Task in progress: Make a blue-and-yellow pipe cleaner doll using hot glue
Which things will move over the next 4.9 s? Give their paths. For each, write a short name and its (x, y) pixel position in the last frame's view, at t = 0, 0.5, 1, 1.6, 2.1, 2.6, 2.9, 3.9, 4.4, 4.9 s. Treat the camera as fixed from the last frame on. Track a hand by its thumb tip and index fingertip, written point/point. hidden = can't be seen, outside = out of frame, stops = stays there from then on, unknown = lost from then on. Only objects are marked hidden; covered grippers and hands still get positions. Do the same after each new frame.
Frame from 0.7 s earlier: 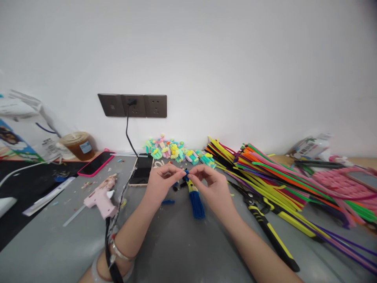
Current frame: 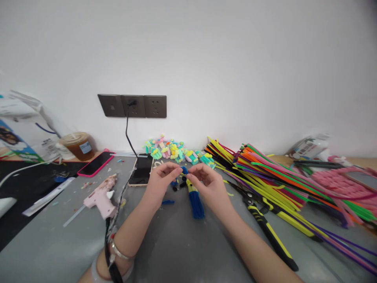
pink hot glue gun: (101, 197) (101, 197) (101, 197) (101, 197) (101, 197) (101, 197) (101, 197) (153, 165) (225, 181) (222, 184)
small folded blue pipe cleaner piece: (184, 170) (186, 169) (186, 170) (186, 170) (186, 170) (184, 167) (182, 167) (177, 165) (175, 164) (181, 168)
right hand: (187, 174)/(189, 174) (190, 171)/(192, 172) (189, 172)/(191, 173) (189, 172)/(192, 173) (190, 172)/(192, 174) (195, 168)/(195, 166) (178, 184)/(175, 187) (143, 181)/(131, 187) (221, 189)/(207, 197) (217, 193)/(211, 216)

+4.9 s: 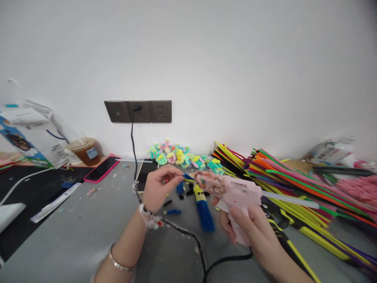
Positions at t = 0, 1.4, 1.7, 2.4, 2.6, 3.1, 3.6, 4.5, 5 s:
pink hot glue gun: (234, 195) (237, 194) (232, 190) (109, 196) (76, 197) (95, 216) stops
small folded blue pipe cleaner piece: (188, 176) (185, 172) (184, 171) (197, 182) (200, 185) (195, 177) (190, 173) (196, 181) (204, 190)
short blue pipe cleaner piece: (174, 212) (174, 212) (174, 212) (174, 212) (174, 212) (174, 212) (188, 201) (215, 179) (218, 185)
left hand: (183, 176)/(182, 178) (179, 173)/(179, 175) (177, 171)/(177, 173) unknown
right hand: (230, 206)/(223, 231) (229, 201)/(233, 233) (226, 199)/(234, 231) unknown

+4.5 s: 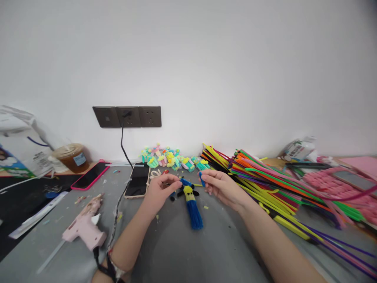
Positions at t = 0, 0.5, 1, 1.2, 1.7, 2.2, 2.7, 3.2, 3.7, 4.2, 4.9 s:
small folded blue pipe cleaner piece: (186, 182) (192, 191) (190, 188) (190, 187) stops
short blue pipe cleaner piece: (202, 179) (204, 185) (200, 180) (198, 180) (196, 182) (194, 184) stops
left hand: (183, 183)/(180, 184) (190, 190)/(186, 192) (188, 188)/(185, 190) stops
right hand: (200, 177)/(199, 175) (203, 183)/(198, 177) (202, 179)/(206, 182) (201, 181)/(200, 179) (197, 185)/(197, 185) (195, 185)/(196, 187) (193, 184)/(196, 188) (193, 184)/(196, 189) (192, 185)/(195, 189) stops

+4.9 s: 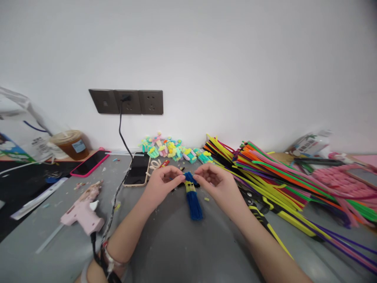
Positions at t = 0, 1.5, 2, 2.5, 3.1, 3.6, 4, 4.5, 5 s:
left hand: (188, 176)/(183, 178) (188, 177)/(184, 179) (182, 171)/(178, 172) (179, 174)/(184, 176) (183, 178)/(189, 180) stops
right hand: (193, 176)/(194, 177) (191, 179)/(192, 180) (201, 171)/(201, 174) (199, 174)/(198, 179) stops

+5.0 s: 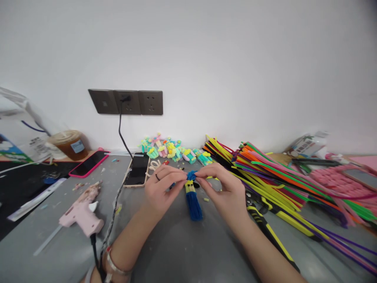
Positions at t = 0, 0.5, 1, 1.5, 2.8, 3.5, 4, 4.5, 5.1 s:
pink hot glue gun: (81, 211) (81, 211) (81, 211) (81, 211) (78, 211) (177, 160) (216, 170) (210, 173) (210, 173)
small folded blue pipe cleaner piece: (191, 175) (191, 175) (191, 175) (191, 176) (187, 172) (179, 165) (173, 160) stops
left hand: (185, 179)/(190, 181) (184, 178)/(189, 180) (184, 178)/(189, 180) (184, 178)/(189, 180) (182, 173)/(180, 174) (174, 165)/(171, 165) (170, 162)/(166, 163) stops
right hand: (198, 175)/(197, 178) (198, 175)/(198, 177) (198, 174)/(197, 177) (198, 175)/(196, 180) (86, 225)/(98, 200) (177, 178)/(167, 185) (210, 186)/(195, 180) (209, 184)/(193, 186) (208, 184)/(192, 187)

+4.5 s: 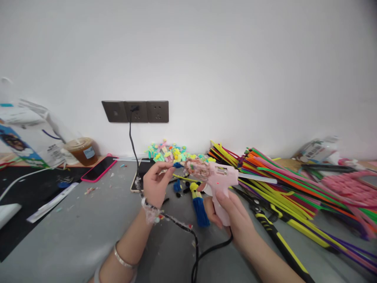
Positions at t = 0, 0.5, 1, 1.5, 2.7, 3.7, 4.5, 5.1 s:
pink hot glue gun: (217, 178) (216, 179) (216, 178) (217, 178) (93, 199) (112, 202) stops
small folded blue pipe cleaner piece: (178, 165) (178, 165) (177, 165) (177, 164) (202, 184) hidden (195, 178) (197, 182)
left hand: (175, 168)/(173, 168) (176, 167)/(173, 168) (175, 166)/(171, 168) (173, 166)/(171, 167) (195, 183)/(193, 184) unknown
right hand: (216, 189)/(200, 191) (215, 189)/(199, 192) (216, 189)/(200, 194) (214, 188)/(202, 194) (84, 235)/(111, 193) (184, 191)/(181, 201) (215, 182)/(215, 188) (203, 174)/(204, 180)

